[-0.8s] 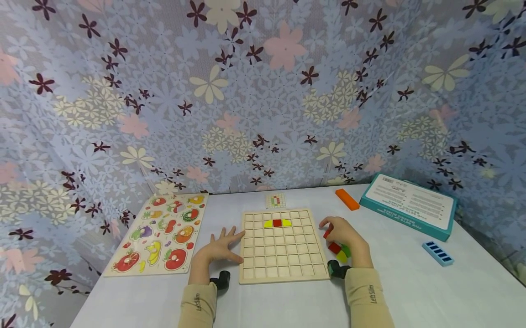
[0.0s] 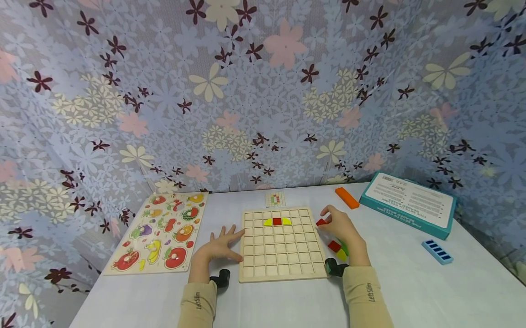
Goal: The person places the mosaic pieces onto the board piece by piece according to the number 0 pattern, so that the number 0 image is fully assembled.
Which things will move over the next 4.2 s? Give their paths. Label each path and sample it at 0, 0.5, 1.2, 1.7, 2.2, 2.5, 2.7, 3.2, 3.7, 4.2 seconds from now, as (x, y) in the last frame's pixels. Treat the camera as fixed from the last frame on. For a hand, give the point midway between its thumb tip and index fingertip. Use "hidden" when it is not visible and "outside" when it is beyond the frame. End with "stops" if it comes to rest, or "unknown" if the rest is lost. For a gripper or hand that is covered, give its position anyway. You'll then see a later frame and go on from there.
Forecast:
red square tile: (321, 223) (315, 222) (308, 224) (300, 223) (292, 225) (290, 227) stops
right hand: (326, 221) (320, 220) (313, 220) (305, 219) (299, 221) (297, 223) stops

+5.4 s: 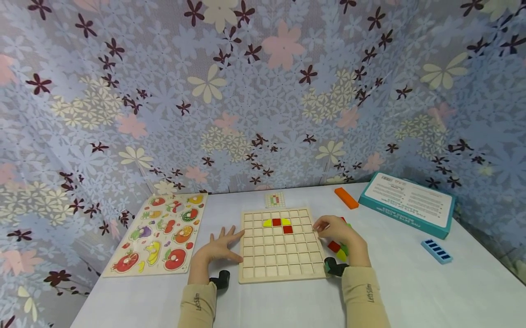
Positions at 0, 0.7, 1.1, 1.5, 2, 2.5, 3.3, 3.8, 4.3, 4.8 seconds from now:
red square tile: (334, 247) (334, 247) (332, 242) (330, 236) (330, 234) (323, 227) (304, 230) (293, 234) (290, 237) (290, 238)
right hand: (322, 231) (331, 241) (331, 236) (331, 232) (334, 233) (326, 227) (310, 227) (301, 229) (298, 233) (298, 233)

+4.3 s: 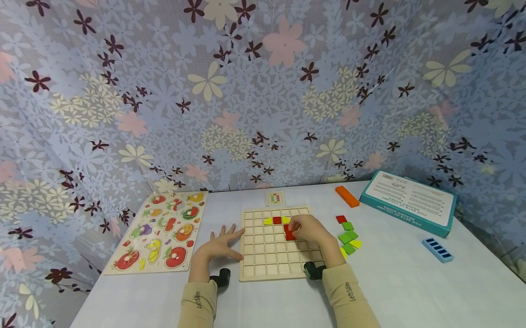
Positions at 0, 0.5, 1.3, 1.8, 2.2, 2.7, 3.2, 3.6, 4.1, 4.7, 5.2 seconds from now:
red square tile: (341, 219) (341, 219) (341, 219) (341, 219) (340, 218) (340, 218) (341, 221) (340, 223) (332, 225) (320, 227) (310, 226)
right hand: (299, 231) (298, 232) (301, 231) (318, 222) (332, 220) (340, 218) (346, 222) (346, 220) (337, 221) (324, 221) (315, 220)

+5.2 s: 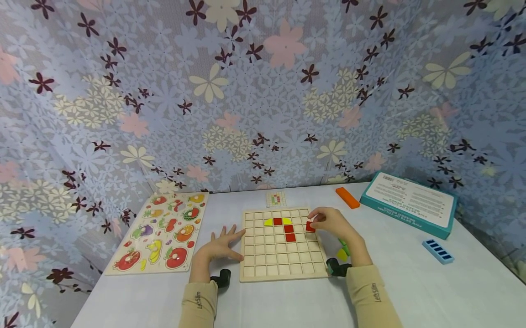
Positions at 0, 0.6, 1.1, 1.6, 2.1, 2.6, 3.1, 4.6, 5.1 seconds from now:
red square tile: (311, 227) (296, 239) (293, 246) stops
yellow quarter-circle tile: (343, 255) (343, 255) (343, 255) (343, 255) (343, 255) (343, 255) (343, 255) (328, 237) (330, 235)
right hand: (315, 221) (303, 234) (299, 240) (299, 242) (300, 242) (307, 237) (326, 235) (335, 237) (334, 236)

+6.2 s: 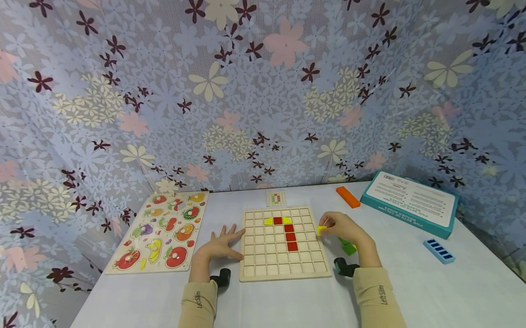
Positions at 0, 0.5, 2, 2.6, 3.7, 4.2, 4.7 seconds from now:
yellow quarter-circle tile: (321, 231) (311, 234) (293, 256) stops
right hand: (326, 229) (316, 231) (302, 252) (303, 251) (330, 239) (341, 238) (349, 238)

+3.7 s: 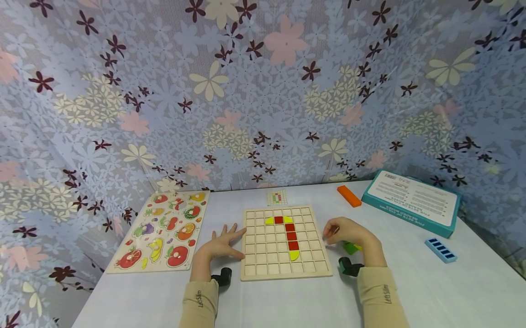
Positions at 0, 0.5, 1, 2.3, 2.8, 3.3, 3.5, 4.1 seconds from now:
green square tile: hidden hidden (345, 238) (339, 233) (334, 232) (327, 232) (326, 233) (316, 234)
right hand: (331, 238) (342, 237) (350, 237) (342, 232) (339, 229) (332, 228) (331, 229) (321, 229)

